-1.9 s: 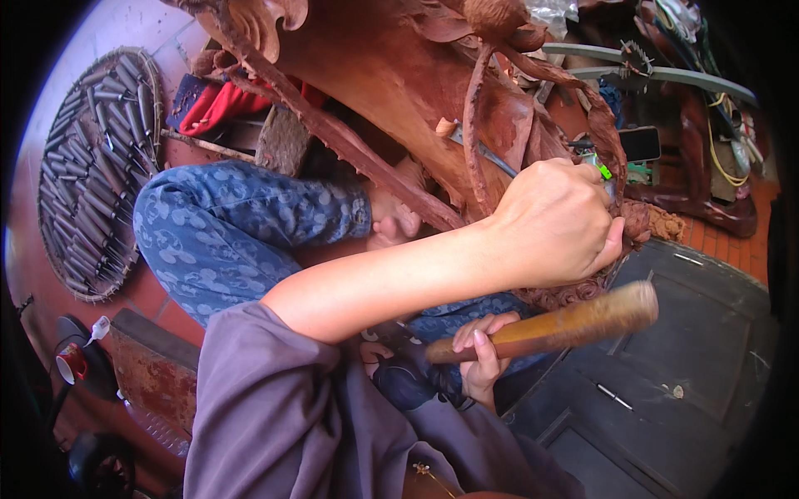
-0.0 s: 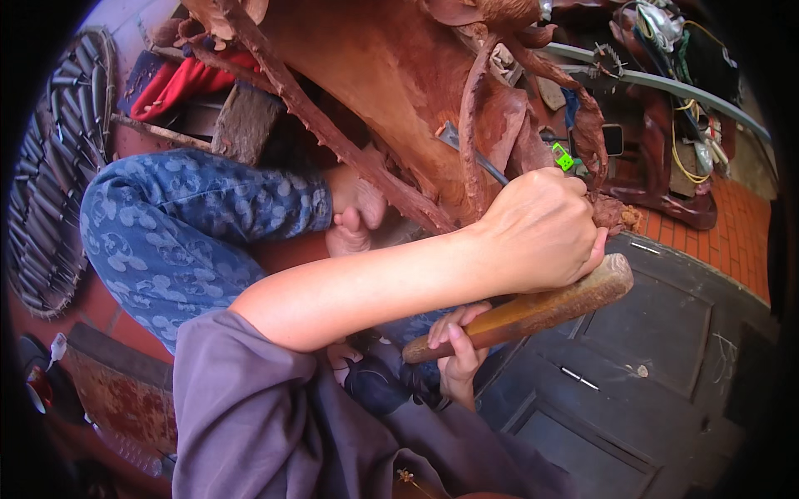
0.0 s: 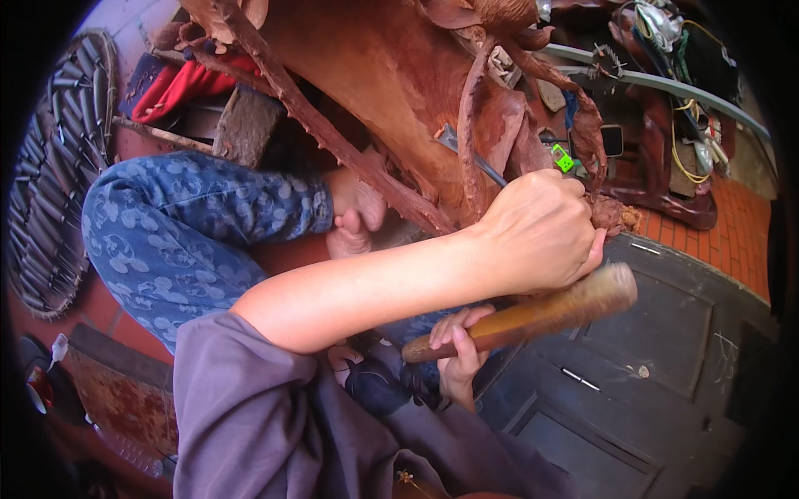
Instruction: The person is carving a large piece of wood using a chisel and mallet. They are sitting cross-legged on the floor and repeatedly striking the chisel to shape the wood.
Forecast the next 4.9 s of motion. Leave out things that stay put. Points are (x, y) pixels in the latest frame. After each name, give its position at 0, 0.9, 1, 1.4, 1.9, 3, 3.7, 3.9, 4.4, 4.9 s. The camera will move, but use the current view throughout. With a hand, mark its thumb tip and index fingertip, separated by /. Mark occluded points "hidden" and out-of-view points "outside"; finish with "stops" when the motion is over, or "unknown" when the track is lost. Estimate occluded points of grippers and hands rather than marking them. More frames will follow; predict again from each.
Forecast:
steel chisel with dark handle: (499, 180) (503, 190) (502, 187) (492, 179) (487, 177) (482, 169) (493, 175) (485, 166) (479, 163) (471, 155)
left hand: (595, 242)/(558, 237) (595, 252)/(562, 250) (596, 248)/(562, 247) (595, 253)/(559, 247) (591, 235)/(557, 237) (584, 231)/(543, 236) (593, 235)/(550, 239) (589, 226)/(548, 234) (588, 231)/(546, 234) (587, 215)/(544, 221)
right hand: (456, 327)/(469, 321) (455, 330)/(472, 319) (456, 331)/(471, 321) (450, 323)/(465, 317) (447, 323)/(463, 317) (439, 323)/(458, 315) (442, 323)/(459, 314) (449, 325)/(465, 315) (444, 321)/(463, 313) (438, 319)/(458, 310)

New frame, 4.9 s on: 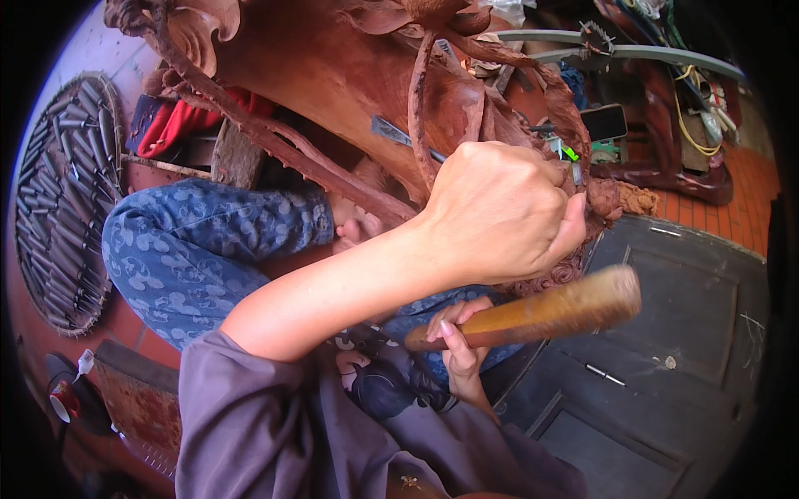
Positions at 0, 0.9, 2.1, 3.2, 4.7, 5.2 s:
steel chisel with dark handle: (441, 158) (212, 145) hidden (181, 113) (499, 168) (497, 174)
wooden club mallet: (527, 317) (516, 313) (460, 333) (456, 336) (539, 348) (529, 323)
left hand: (571, 203)/(526, 216) (361, 122)/(352, 67) (431, 370)/(432, 354) (339, 67)/(308, 29) (613, 208)/(565, 218) (608, 224)/(558, 230)
right hand: (442, 324)/(462, 314) (440, 339)/(461, 328) (427, 344)/(437, 312) (392, 330)/(412, 309) (476, 351)/(487, 327) (465, 328)/(477, 314)

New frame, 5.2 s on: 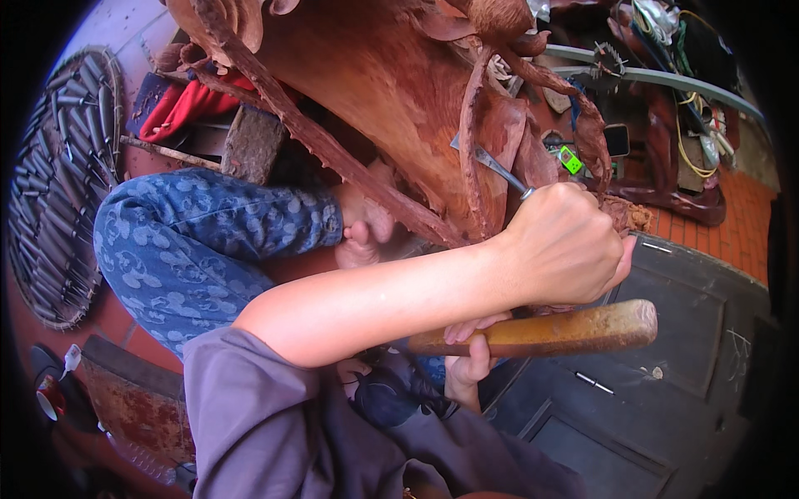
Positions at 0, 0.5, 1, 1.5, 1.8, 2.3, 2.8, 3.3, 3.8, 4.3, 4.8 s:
steel chisel with dark handle: (524, 191) (519, 181) (512, 180) (492, 168) (509, 200) (502, 185) (493, 180) (512, 193) (506, 183) (496, 177) (485, 170)
wooden club mallet: (537, 334) (536, 316) (531, 323) (516, 334) (533, 330) (528, 320) (529, 316) (537, 325) (528, 329) (520, 322) (525, 310)
left hand: (623, 247)/(577, 249) (620, 233)/(575, 238) (616, 233)/(570, 236) (603, 224)/(559, 231) (608, 265)/(563, 266) (606, 249)/(566, 248) (601, 234)/(561, 239) (617, 258)/(570, 256) (607, 243)/(563, 246) (599, 235)/(559, 239) (595, 229)/(556, 234)
right hand: (476, 336)/(486, 324) (468, 322)/(480, 316) (464, 323)/(476, 319) (448, 327)/(463, 320) (462, 332)/(470, 320) (452, 325)/(467, 318) (454, 324)/(469, 318) (463, 327)/(478, 318) (462, 325)/(475, 320) (452, 321)/(466, 315) (451, 323)/(466, 315)

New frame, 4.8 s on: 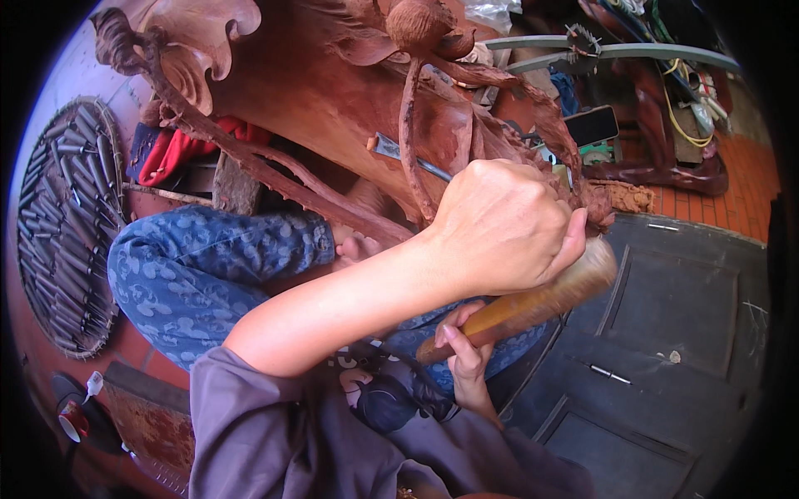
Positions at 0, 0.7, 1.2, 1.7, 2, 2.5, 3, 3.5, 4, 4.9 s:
steel chisel with dark handle: (447, 177) (436, 176) (445, 184) (450, 185) (521, 277) (474, 336) (306, 179) (296, 77) (101, 236) (132, 284)
wooden club mallet: (519, 308) (517, 307) (517, 310) (519, 318) (619, 304) (533, 306) (493, 319) (487, 318) (381, 341) (367, 302)
left hand: (569, 219)/(529, 230) (567, 202)/(525, 220) (570, 224)/(536, 236) (574, 225)/(536, 239) (596, 357)/(597, 325) (559, 397)/(556, 366) (339, 207)/(297, 179) (293, 119)/(296, 69) (130, 228)/(101, 242) (138, 268)/(124, 270)
right hand: (446, 328)/(460, 318) (444, 329)/(459, 318) (446, 327)/(460, 320) (444, 336)/(458, 323) (457, 332)/(466, 317) (454, 335)/(462, 323) (444, 345)/(453, 339) (444, 359)/(452, 350) (408, 376)/(416, 347) (389, 339)/(403, 308)

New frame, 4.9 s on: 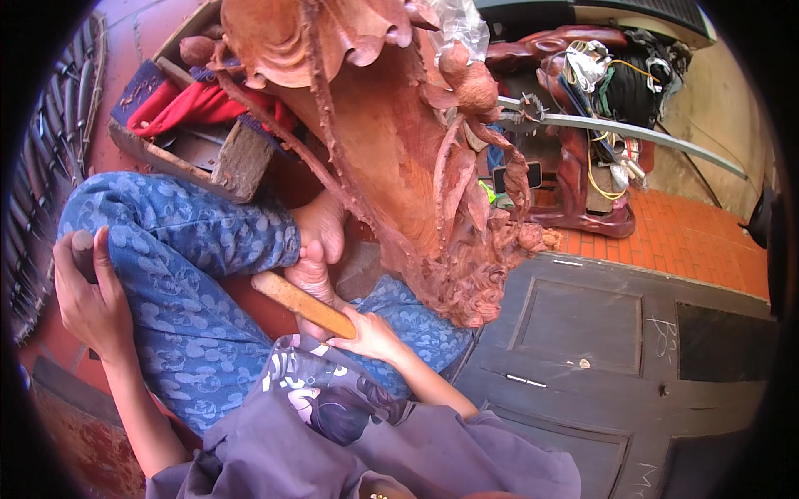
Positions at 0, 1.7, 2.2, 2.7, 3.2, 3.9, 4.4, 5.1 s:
steel chisel with dark handle: (82, 252) (68, 236) (491, 257) (485, 214) (480, 208) (478, 202) (471, 198) (484, 195)
wooden club mallet: (308, 307) (314, 330) (506, 345) (512, 342) (500, 323) (486, 324) (479, 326) (498, 298)
left hand: (96, 232)/(75, 233) (77, 231)/(71, 225) (549, 320)/(553, 296) (565, 253)/(541, 255) (560, 241)/(541, 247) (554, 231)/(534, 240) (546, 223)/(522, 233) (564, 219)/(533, 234)
right hand: (331, 344)/(342, 315) (334, 348)/(332, 325) (434, 369)/(445, 346) (444, 359)/(463, 338) (439, 334)/(458, 329) (422, 339)/(441, 329) (418, 335)/(432, 328) (446, 324)/(459, 317)

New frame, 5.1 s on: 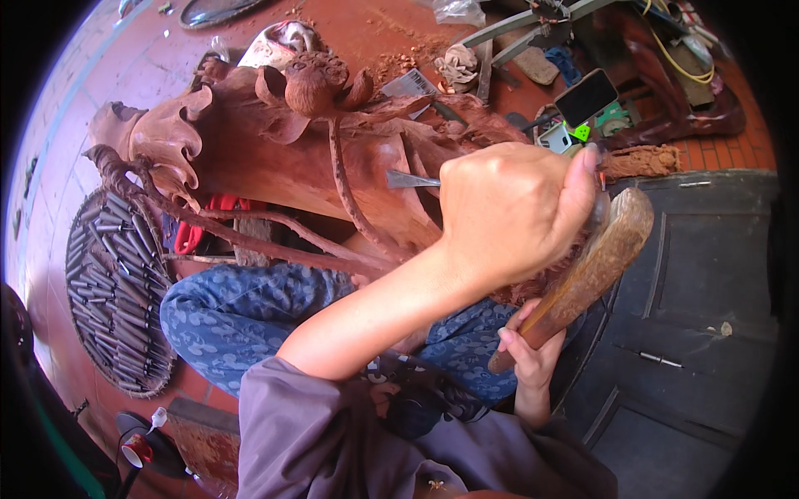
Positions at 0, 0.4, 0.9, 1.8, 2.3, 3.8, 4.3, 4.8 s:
steel chisel with dark handle: (436, 183) (439, 182) (430, 182) (458, 206) (434, 200) (421, 209) (423, 208) (414, 206)
wooden club mallet: (577, 284) (581, 330) (574, 322) (582, 332) (555, 317) (549, 329) (538, 327) (526, 314)
left hand: (590, 159)/(555, 201) (588, 167)/(546, 201) (573, 158)/(533, 195) (592, 209)/(558, 238) (577, 199)/(539, 231) (563, 210)/(527, 233) (551, 225)/(516, 253) (544, 217)/(507, 245)
right hand: (507, 331)/(528, 318) (500, 338)/(521, 327) (497, 336)/(517, 328) (500, 352)/(523, 337) (483, 345)/(502, 337) (466, 352)/(487, 340) (462, 346)/(482, 340) (453, 346)/(469, 343)

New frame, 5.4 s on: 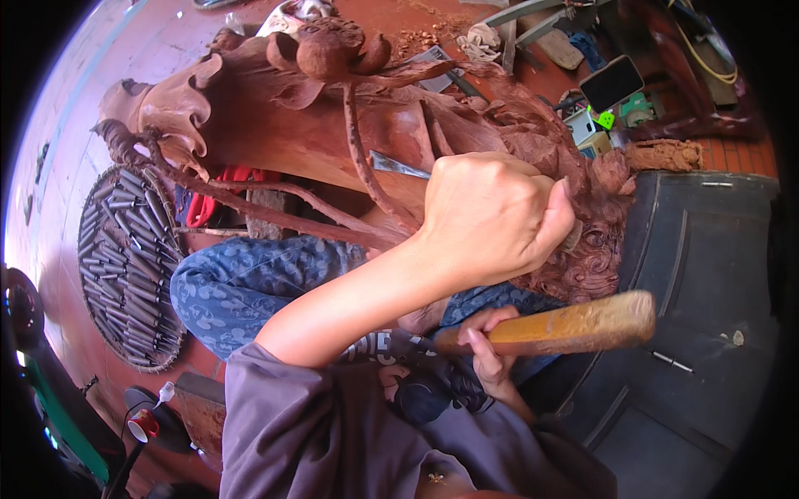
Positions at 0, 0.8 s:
wooden club mallet: (549, 331) (530, 294)
left hand: (558, 189)/(516, 214) (543, 182)/(501, 207)

